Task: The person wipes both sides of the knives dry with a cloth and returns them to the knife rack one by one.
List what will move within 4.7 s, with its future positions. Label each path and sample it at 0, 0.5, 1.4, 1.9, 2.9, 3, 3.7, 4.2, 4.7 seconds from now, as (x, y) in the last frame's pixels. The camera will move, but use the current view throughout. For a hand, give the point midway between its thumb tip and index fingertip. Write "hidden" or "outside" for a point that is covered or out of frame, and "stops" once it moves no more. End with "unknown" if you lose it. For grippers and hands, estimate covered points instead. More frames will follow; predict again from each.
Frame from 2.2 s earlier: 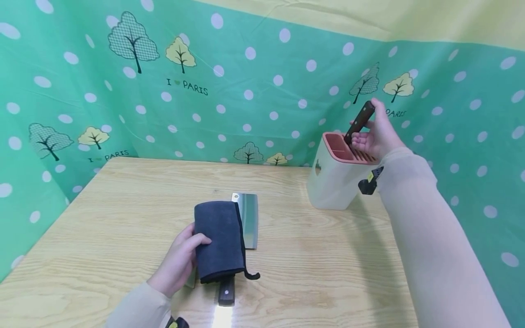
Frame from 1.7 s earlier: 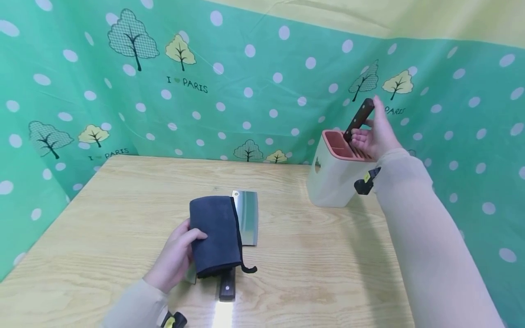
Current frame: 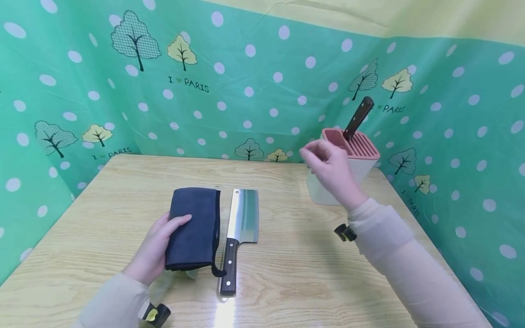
dark navy folded cloth: (194, 228) (188, 228) (184, 221) (186, 224) (190, 227) (190, 226) (190, 228) (197, 227) (213, 226)
steel cleaver with dark handle: (241, 227) (241, 227) (241, 227) (240, 226) (245, 225) (246, 224) (255, 221) (261, 217) (266, 213)
left hand: (186, 213) (180, 210) (171, 201) (173, 204) (179, 208) (179, 208) (181, 210) (192, 211) (209, 209)
right hand: (299, 151) (262, 193) (231, 253) (227, 265) (237, 259) (239, 259) (258, 254) (268, 247) (274, 243)

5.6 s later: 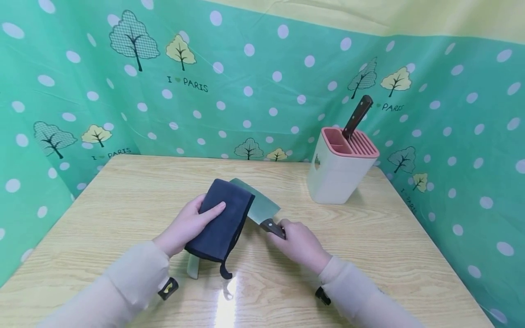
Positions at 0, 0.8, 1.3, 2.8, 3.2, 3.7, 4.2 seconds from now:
dark navy folded cloth: (221, 220) (236, 219) (242, 218) (237, 217) (233, 216) (227, 214) (222, 211)
steel cleaver with dark handle: (260, 209) (245, 213) (235, 216) (231, 217) (231, 217) (238, 220) (242, 221)
left hand: (218, 204) (234, 199) (240, 198) (232, 201) (227, 197) (222, 197) (216, 195)
right hand: (270, 237) (262, 241) (260, 245) stops

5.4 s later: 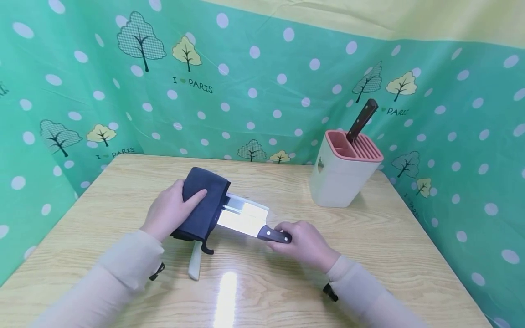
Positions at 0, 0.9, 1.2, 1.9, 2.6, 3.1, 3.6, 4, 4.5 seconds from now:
dark navy folded cloth: (202, 205) (198, 206) (202, 207) (210, 210) (216, 213) (222, 215) (233, 220) (239, 223) (240, 222)
left hand: (190, 188) (187, 189) (190, 191) (199, 194) (206, 197) (214, 199) (226, 202) (234, 209) (236, 205)

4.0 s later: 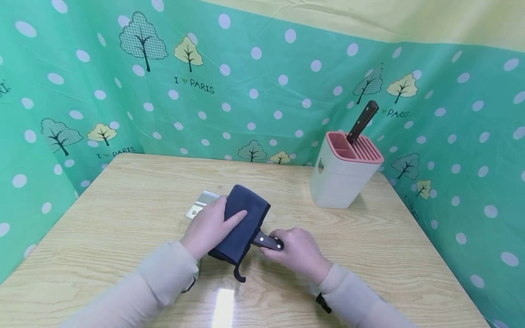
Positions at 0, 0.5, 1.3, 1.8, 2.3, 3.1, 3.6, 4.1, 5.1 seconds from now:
dark navy folded cloth: (240, 223) (241, 222) (230, 216) (221, 212) (207, 205) (195, 199) (189, 195) (197, 199) (213, 204)
steel cleaver with dark handle: (233, 220) (233, 218) (239, 220) (243, 220) (243, 220) (252, 215) (258, 202) (257, 192) (241, 203)
left hand: (234, 209) (236, 205) (223, 198) (214, 197) (198, 190) (181, 181) (177, 180) (182, 183) (184, 183)
right hand: (262, 248) (263, 248) (265, 248) (267, 249) (269, 250) (278, 247) (281, 235) (279, 228) (267, 239)

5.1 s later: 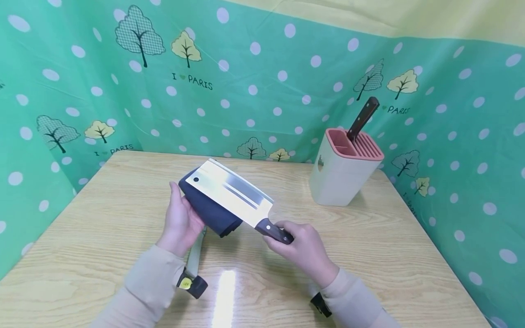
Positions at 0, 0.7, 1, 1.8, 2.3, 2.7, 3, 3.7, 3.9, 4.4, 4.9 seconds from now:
dark navy folded cloth: (212, 201) (211, 205) (211, 206) (222, 212) (222, 213) (225, 213) (225, 211) (219, 209) (215, 207) (205, 204) (196, 201)
steel cleaver with dark handle: (240, 200) (237, 208) (236, 209) (233, 206) (232, 206) (234, 206) (236, 204) (237, 208) (238, 209) (243, 215) (246, 217)
left hand: (183, 181) (181, 184) (181, 185) (189, 186) (191, 186) (196, 186) (215, 204) (210, 207) (206, 206) (198, 205) (191, 204)
right hand: (266, 237) (266, 247) (264, 247) (259, 243) (258, 244) (257, 243) (259, 243) (263, 248) (266, 251) (268, 253) (273, 255)

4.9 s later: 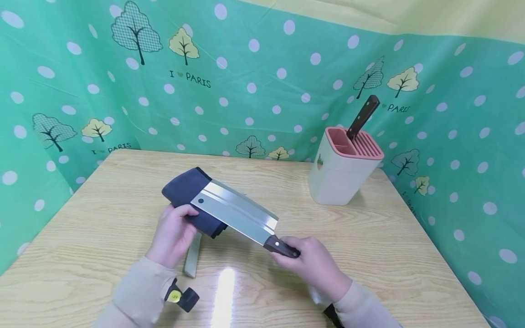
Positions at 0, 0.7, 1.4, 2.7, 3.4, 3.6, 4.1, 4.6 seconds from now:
dark navy folded cloth: (194, 200) (184, 194) (180, 192) (206, 202) (221, 210) stops
steel cleaver with dark handle: (244, 217) (247, 220) (248, 219) (240, 212) (233, 209) (231, 207) (229, 205) (233, 199)
left hand: (188, 203) (175, 197) (173, 195) (198, 203) (211, 209) stops
right hand: (271, 255) (276, 258) (278, 259) (269, 252) (260, 247) (259, 246) (252, 244) (250, 239)

